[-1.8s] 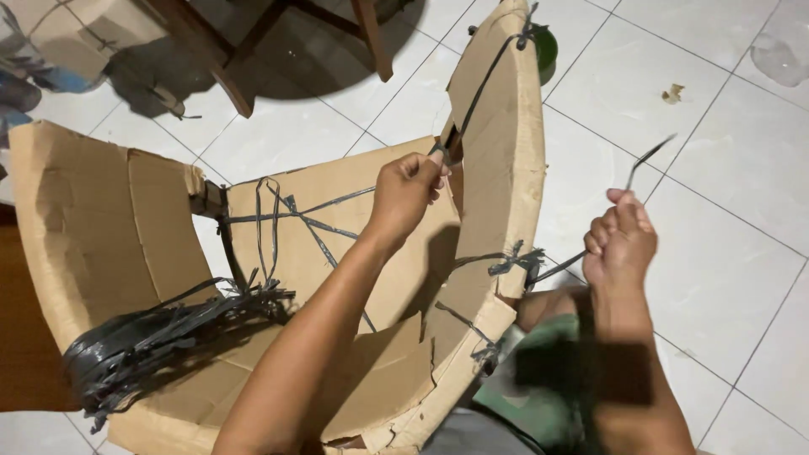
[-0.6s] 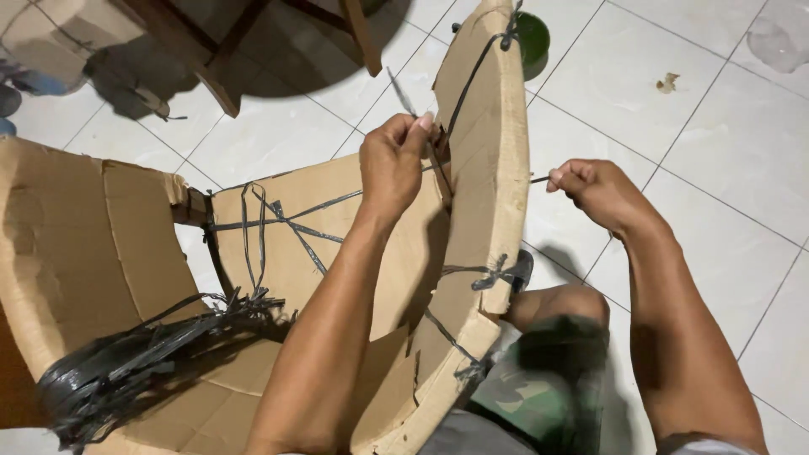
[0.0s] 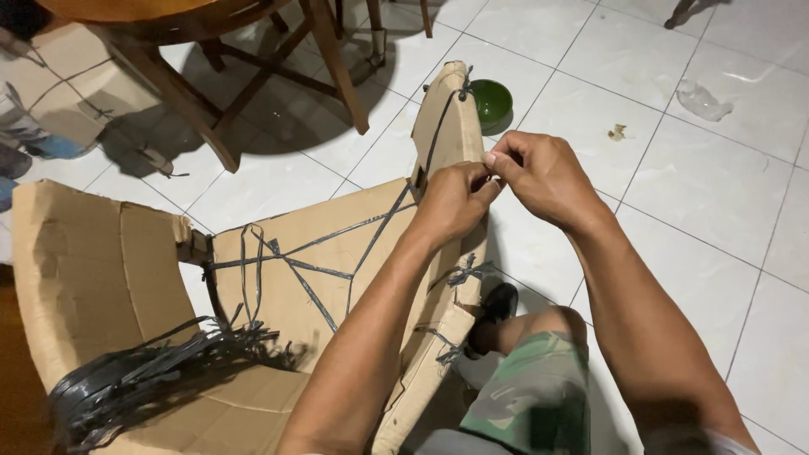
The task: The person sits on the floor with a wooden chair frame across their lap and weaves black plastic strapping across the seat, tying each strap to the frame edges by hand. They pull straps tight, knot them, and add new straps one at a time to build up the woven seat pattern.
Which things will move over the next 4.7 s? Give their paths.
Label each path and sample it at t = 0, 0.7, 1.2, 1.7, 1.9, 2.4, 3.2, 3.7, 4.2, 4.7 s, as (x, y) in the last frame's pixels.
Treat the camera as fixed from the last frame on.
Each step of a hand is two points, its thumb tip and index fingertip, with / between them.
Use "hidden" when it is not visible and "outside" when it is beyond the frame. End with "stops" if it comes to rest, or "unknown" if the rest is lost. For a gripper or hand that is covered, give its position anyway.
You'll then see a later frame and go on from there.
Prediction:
black plastic strap: (490, 174) (483, 166) (485, 166) (479, 175) (474, 178) (473, 182) (485, 175) (499, 166) (488, 160) (478, 165)
left hand: (490, 184)/(493, 189) (471, 165)/(474, 186) (469, 169)/(468, 186) (467, 168)/(469, 182) (461, 168)/(464, 184) (452, 172)/(452, 185) (461, 180)/(465, 188) (494, 189)/(493, 176) (491, 181)/(494, 174) (472, 164)/(466, 157)
right hand: (497, 160)/(493, 170) (492, 150)/(489, 162) (513, 130)/(507, 147) (480, 175)/(472, 155) (471, 187)/(470, 169) (475, 178)/(479, 184) (521, 179)/(522, 190) (506, 154)/(510, 168) (490, 156)/(482, 164) (483, 172)/(484, 169)

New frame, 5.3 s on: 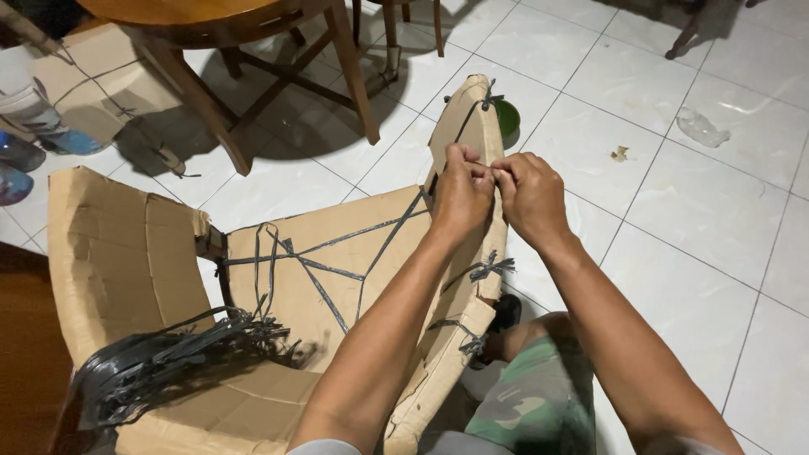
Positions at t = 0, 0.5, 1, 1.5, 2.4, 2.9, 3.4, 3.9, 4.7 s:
black plastic strap: (490, 171) (493, 178) (497, 178) (497, 182) (518, 182) stops
black plastic strap: hidden hidden hidden hidden hidden hidden (156, 277) (387, 104) (318, 192)
left hand: (488, 180)/(475, 160) (486, 182)/(485, 161) (495, 187)/(490, 179) (485, 188)/(481, 189) (326, 212)/(326, 224) (400, 281)/(400, 280) (388, 268)/(392, 263) (355, 240)/(351, 239) (293, 218)/(307, 235)
right hand: (496, 174)/(495, 168) (501, 175)/(500, 183) (504, 173)/(498, 180) (510, 171)/(509, 180) (391, 171)/(390, 177) (238, 312)/(230, 289) (187, 241)/(198, 250) (460, 107)/(451, 109) (341, 157)/(350, 175)

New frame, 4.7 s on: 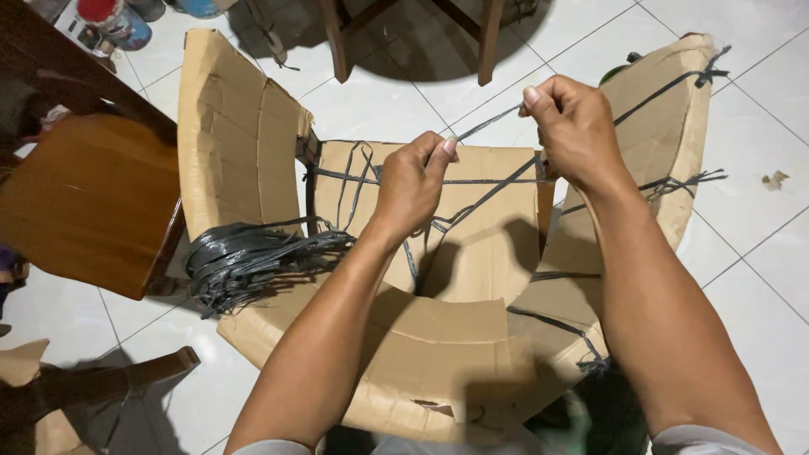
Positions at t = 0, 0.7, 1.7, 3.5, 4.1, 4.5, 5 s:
black plastic strap: (487, 124) (483, 102) (534, 106) hidden (517, 257) (528, 244) (684, 264)
left hand: (453, 144)/(456, 167) (448, 148)/(458, 166) (358, 138)/(363, 159) (470, 193)/(467, 198) (526, 260)/(508, 268) (538, 229)/(532, 245) (647, 201)/(622, 229)
right hand: (527, 91)/(526, 115) (553, 83)/(552, 72) (771, 92)/(742, 80) unknown

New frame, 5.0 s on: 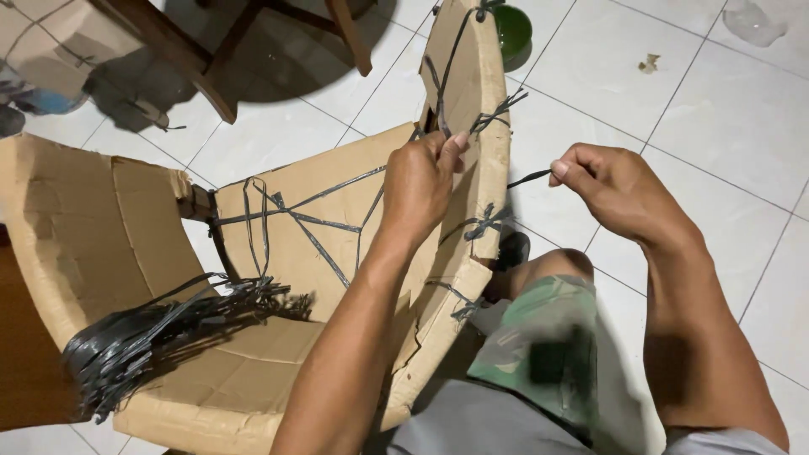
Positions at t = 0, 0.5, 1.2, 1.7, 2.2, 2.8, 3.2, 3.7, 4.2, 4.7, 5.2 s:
black plastic strap: (525, 179) (498, 167) (504, 144) (511, 145) (509, 138) (516, 152) (494, 164) (483, 164) (491, 161) (503, 157) (522, 166)
left hand: (462, 140)/(460, 171) (501, 172)/(506, 169) (484, 146)/(494, 157) (503, 153)/(504, 171) (499, 146)/(503, 174) (491, 150)/(489, 170) (487, 147)/(482, 168) (472, 142)/(480, 156) (471, 164)/(475, 158) (477, 164)/(473, 175) (494, 149)/(501, 162)
right hand: (559, 169)/(557, 191) (504, 159)/(513, 161) (538, 129)/(539, 144) (520, 119)/(510, 116) (527, 103)/(523, 114) (555, 103)/(546, 111) (506, 167)/(519, 166) (497, 173)/(492, 161) (511, 157)/(506, 152) (533, 151)/(530, 152) (574, 161)/(570, 178)

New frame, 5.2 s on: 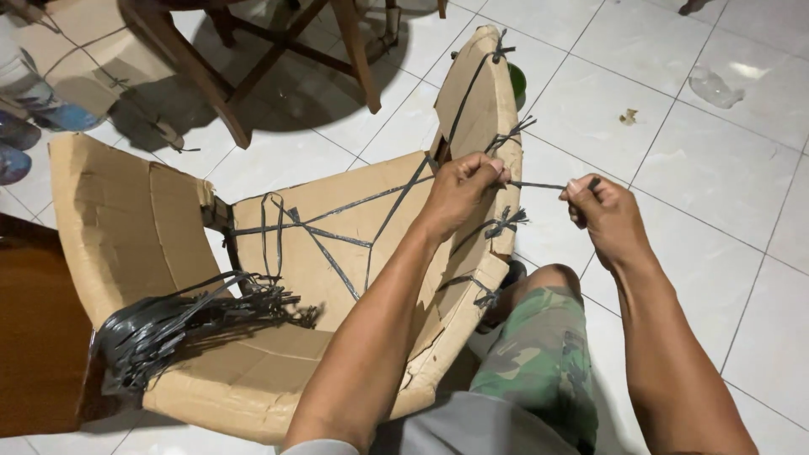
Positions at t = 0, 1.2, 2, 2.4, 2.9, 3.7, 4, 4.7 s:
black plastic strap: (525, 185) (514, 178) (503, 173) (507, 177) (512, 178) (511, 181) (511, 177) (386, 235)
left hand: (502, 167)/(507, 179) (512, 170)/(507, 173) (502, 178)/(491, 156) (502, 182)/(496, 159) (509, 186)/(503, 180) (496, 191)/(490, 186) (487, 192)/(482, 176) (445, 251)/(445, 243)
right hand: (569, 183)/(565, 198) (518, 172)/(515, 170) (511, 176)/(505, 167) (517, 179)/(513, 181) (521, 177)/(516, 181) (530, 176)/(531, 182) (543, 170)/(539, 165) (314, 204)/(303, 199)

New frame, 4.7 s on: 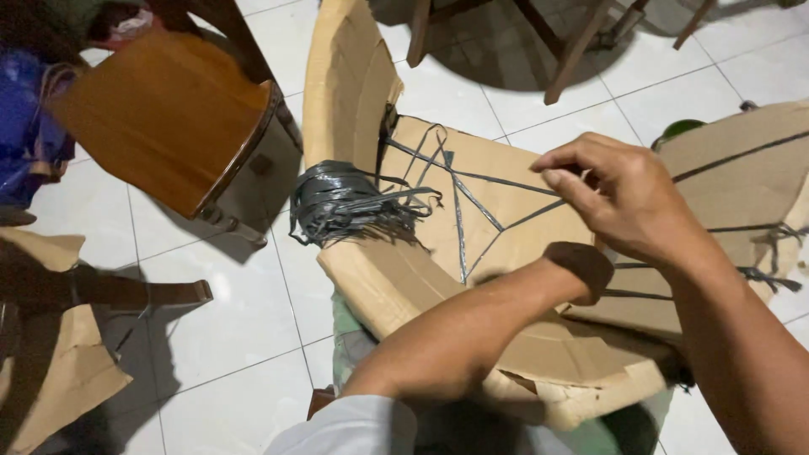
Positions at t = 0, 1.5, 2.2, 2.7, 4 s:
black plastic strap: hidden (579, 157) (585, 110) (594, 108) (539, 181)
left hand: (590, 286)/(588, 278) (566, 190)/(554, 120) (522, 124)/(513, 146) (510, 117)/(509, 137) (541, 172)/(543, 168)
right hand: (553, 181)/(541, 171) (613, 157)/(608, 170) (693, 88)/(670, 111) (709, 97)/(681, 109) (553, 149)/(547, 167)

